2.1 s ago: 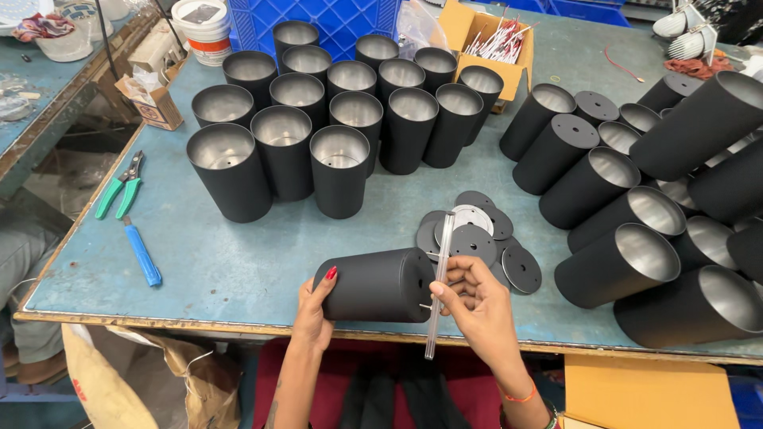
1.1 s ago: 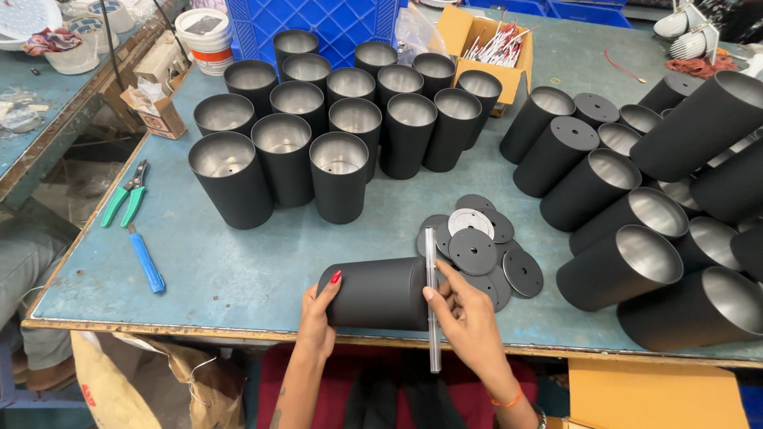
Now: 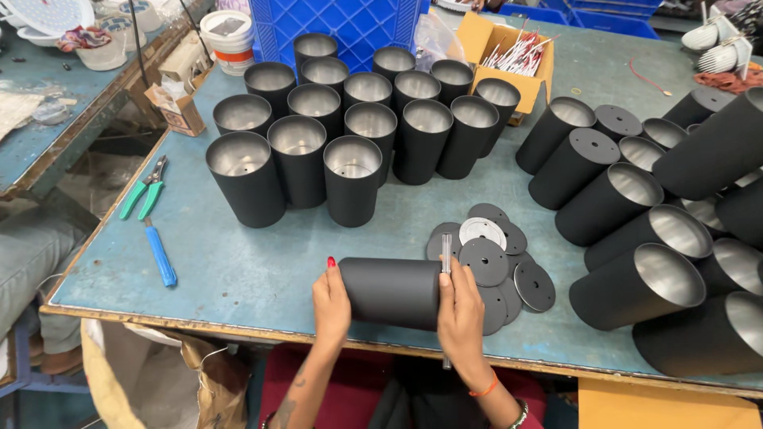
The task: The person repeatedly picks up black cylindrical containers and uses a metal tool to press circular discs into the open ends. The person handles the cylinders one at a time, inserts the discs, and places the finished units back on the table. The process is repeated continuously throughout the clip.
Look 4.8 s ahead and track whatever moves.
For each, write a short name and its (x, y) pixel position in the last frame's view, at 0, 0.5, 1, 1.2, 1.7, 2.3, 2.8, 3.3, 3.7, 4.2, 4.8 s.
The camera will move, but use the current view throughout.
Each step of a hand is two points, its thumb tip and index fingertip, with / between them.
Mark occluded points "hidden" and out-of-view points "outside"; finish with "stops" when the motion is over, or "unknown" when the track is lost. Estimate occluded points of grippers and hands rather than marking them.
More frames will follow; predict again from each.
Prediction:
metal bar tool with two pins: (447, 300) (406, 328) (415, 284) (418, 295) (442, 293) (526, 262) (547, 264) (554, 270) (555, 281) (550, 305) (550, 305)
black metal cylinder: (389, 292) (377, 291) (385, 282) (386, 281) (392, 285) (383, 269) (388, 275) (416, 295) (416, 295) (396, 297) (285, 218)
black disc with holes: hidden (400, 311) (414, 288) (420, 283) (436, 290) (483, 265) (526, 265) (529, 271) (536, 280) (543, 278) (544, 278)
left hand: (332, 266)/(347, 287) (365, 241)/(367, 262) (345, 239)/(359, 257) (344, 242)/(357, 260) (346, 240)/(359, 263) (327, 260)/(346, 265) (333, 261)/(354, 266) (371, 263)/(384, 286) (376, 263)/(387, 281) (379, 276)/(380, 276) (318, 218)/(309, 197)
right hand: (447, 277)/(445, 259) (395, 341)/(366, 336) (415, 313)/(416, 260) (442, 308)/(410, 302) (436, 304)/(436, 263) (515, 280)/(503, 260) (542, 273)/(521, 240) (549, 279)/(526, 246) (542, 285)/(533, 253) (534, 303)/(538, 276) (534, 303)/(541, 275)

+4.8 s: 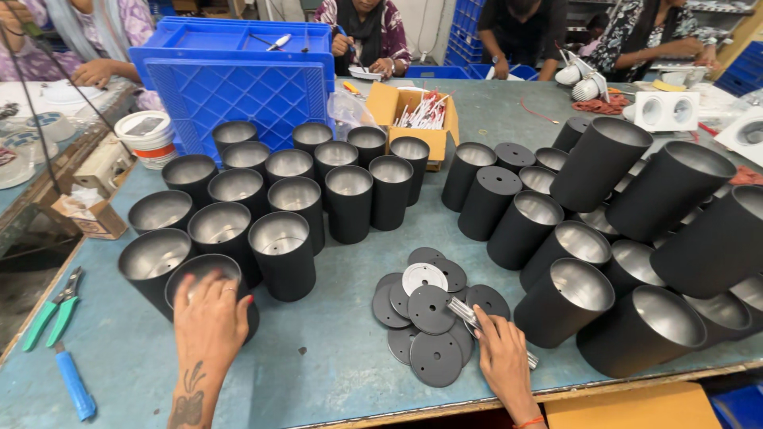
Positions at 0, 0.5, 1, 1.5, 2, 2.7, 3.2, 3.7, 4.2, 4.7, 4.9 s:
metal bar tool with two pins: (491, 332) (478, 315) (485, 317) (483, 326) (503, 330) (399, 383) (393, 389) (383, 389) (404, 360) (358, 383) (357, 378)
black metal cylinder: (563, 302) (563, 302) (568, 300) (471, 264) (335, 353) (341, 363) (342, 365) (335, 370) (346, 360) (322, 371) (321, 366)
black disc with holes: hidden hidden hidden hidden (372, 351) (386, 370) (388, 372) (383, 378) hidden hidden hidden
left hand: (248, 298)/(235, 278) (477, 325)/(480, 281) (577, 329)/(579, 317) (441, 242)/(438, 247) (280, 335)/(289, 332) (283, 344)/(296, 351) (284, 348)/(296, 357) (278, 356)/(292, 355) (295, 357)/(310, 366) (256, 350)/(278, 373) (255, 346)/(275, 374)
right hand: (478, 334)/(477, 306) (483, 332)/(490, 308) (486, 336)/(495, 312) (487, 329)/(496, 321) (501, 334)/(511, 312) (399, 374)/(400, 364) (393, 376)/(410, 345) (377, 382)/(395, 328) (402, 338)/(398, 327) (351, 377)/(361, 340) (353, 372)/(361, 336)

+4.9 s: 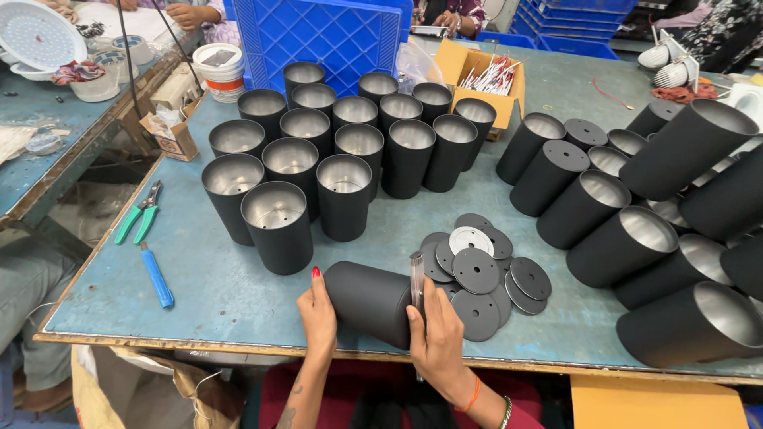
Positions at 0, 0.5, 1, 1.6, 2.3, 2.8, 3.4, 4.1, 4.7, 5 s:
metal bar tool with two pins: (417, 312) (421, 335) (435, 269) (450, 283) (435, 319) (444, 281) (456, 277) (504, 259) (541, 301) (559, 317)
black metal cylinder: (371, 303) (388, 291) (384, 274) (399, 288) (392, 288) (396, 280) (406, 277) (401, 268) (379, 267) (378, 274)
black disc with holes: hidden (416, 318) (422, 265) (422, 284) (421, 307) (434, 285) (446, 276) (460, 279) (432, 292) (432, 292)
left hand: (315, 273)/(330, 302) (376, 236)/(362, 257) (334, 258)/(350, 273) (348, 263)/(362, 282) (386, 237)/(382, 259) (355, 244)/(366, 264) (354, 245)/(367, 268) (345, 252)/(362, 268) (329, 261)/(349, 264) (330, 265)/(350, 265)
right hand: (414, 306)/(425, 276) (411, 342)/(390, 335) (445, 273)/(427, 275) (449, 267)/(450, 248) (441, 327)/(412, 341) (450, 308)/(443, 263) (457, 291)/(460, 252) (492, 270)/(487, 259) (524, 296)/(519, 270) (541, 306)/(549, 280)

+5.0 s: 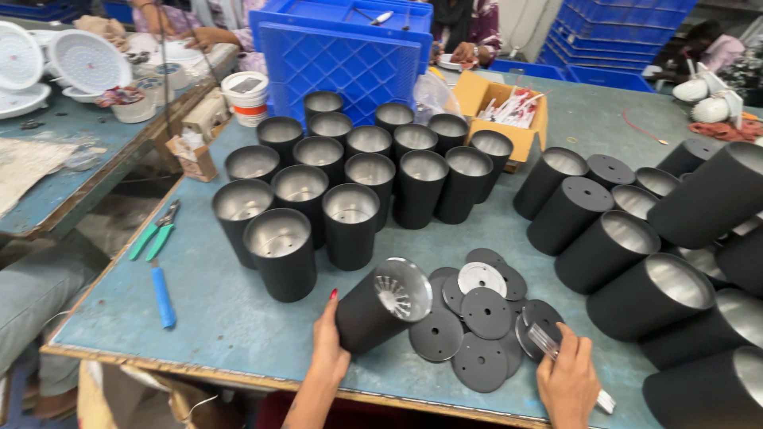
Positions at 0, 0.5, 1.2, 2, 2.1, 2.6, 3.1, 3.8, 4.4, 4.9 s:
metal bar tool with two pins: (570, 367) (578, 363) (580, 350) (583, 345) (585, 349) (579, 348) (576, 347) (576, 344) (442, 374) (436, 382)
black metal cylinder: (383, 305) (398, 275) (411, 228) stops
black metal cylinder: (712, 192) (712, 192) (712, 192) (712, 192) (732, 183) (698, 214) (430, 336) (388, 349) (373, 349) (384, 355)
black disc with holes: hidden hidden hidden hidden hidden hidden hidden hidden (403, 357) (423, 369)
left hand: (333, 295)/(353, 296) (404, 265)/(386, 260) (439, 240)/(459, 207) (743, 230)/outside (733, 227)/outside (721, 240)/(715, 227) (408, 306)/(415, 305) (360, 321)/(368, 323) (326, 304)/(335, 321) (333, 311)/(340, 332)
right hand: (551, 353)/(560, 325) (561, 355)/(575, 327) (567, 344)/(575, 322) (574, 349)/(585, 318) (576, 351)/(589, 321) (564, 344)/(596, 319) (561, 344)/(577, 321) (569, 342)/(580, 324) (444, 371)/(448, 348) (446, 365)/(440, 357)

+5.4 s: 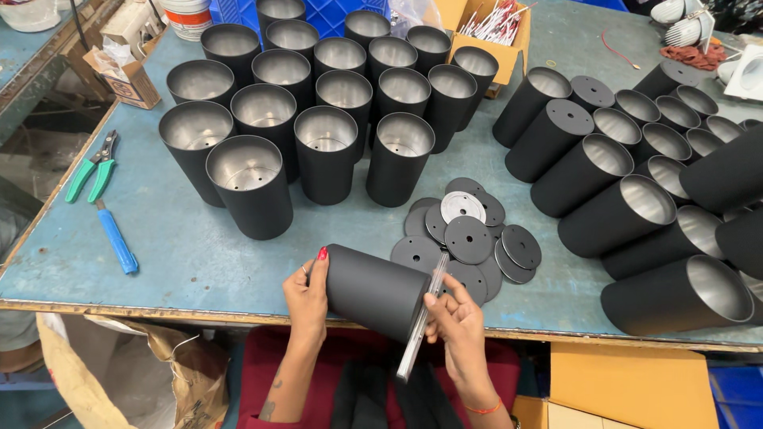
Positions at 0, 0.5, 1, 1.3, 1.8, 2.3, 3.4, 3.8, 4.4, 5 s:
metal bar tool with two pins: (423, 317) (398, 283) (406, 292) (419, 287) (414, 291) (418, 280) (495, 247) (500, 233) (530, 233) (546, 250)
black metal cylinder: (376, 292) (356, 275) (366, 275) (369, 277) (365, 275) (364, 275) (365, 269) (363, 266) (368, 272) (385, 276)
black disc with holes: (421, 307) (391, 280) (401, 283) (406, 284) (406, 281) (404, 279) (472, 258) (487, 249) (510, 250) (531, 265)
left hand: (323, 254)/(334, 274) (310, 236)/(321, 250) (313, 233)/(323, 256) (315, 235)/(321, 261) (314, 237)/(322, 260) (308, 239)/(320, 259) (308, 244)/(323, 260) (304, 242)/(320, 260) (311, 243)/(325, 263) (344, 246)/(353, 270)
right hand: (429, 297)/(434, 274) (410, 322)/(391, 332) (427, 296)/(402, 287) (425, 291)/(433, 259) (426, 310)/(407, 300) (418, 302)/(414, 272) (484, 262)/(492, 240) (503, 256)/(490, 219) (519, 240)/(533, 207) (536, 256)/(546, 224)

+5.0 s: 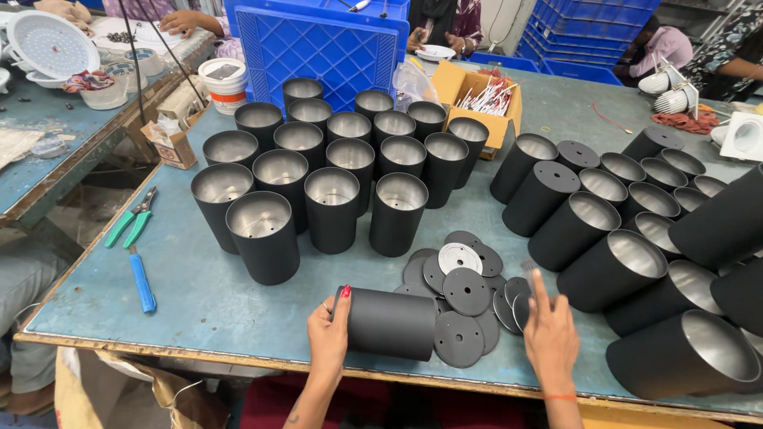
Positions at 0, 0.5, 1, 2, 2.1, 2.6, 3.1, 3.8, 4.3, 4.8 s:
metal bar tool with two pins: (539, 298) (558, 316) (562, 319) (565, 323) (564, 322) (563, 322) (563, 320) (575, 297) (573, 324) (575, 319)
black metal cylinder: (397, 214) (397, 214) (397, 214) (394, 198) (389, 202) stops
black metal cylinder: (385, 323) (385, 334) (349, 246) (358, 243) (358, 243) (329, 248) (308, 248) stops
black metal cylinder: (742, 297) (742, 297) (742, 297) (742, 297) (742, 297) (742, 297) (742, 297) outside (666, 238) (368, 316)
left hand: (345, 291)/(353, 315) (373, 319)/(371, 314) (383, 264)/(377, 240) (426, 246)/(420, 218) (427, 243)/(419, 216) (409, 255)/(412, 252) (433, 244)/(435, 244) outside (707, 244)/(668, 233) (336, 273)/(340, 280)
right hand: (530, 304)/(536, 272) (549, 322)/(560, 295) (554, 325)/(565, 300) (561, 324)/(571, 311) (562, 325)/(571, 311) (561, 325)/(573, 311) (560, 327)/(572, 312) (557, 336)/(580, 322) (572, 329)/(584, 319) (576, 331)/(586, 320)

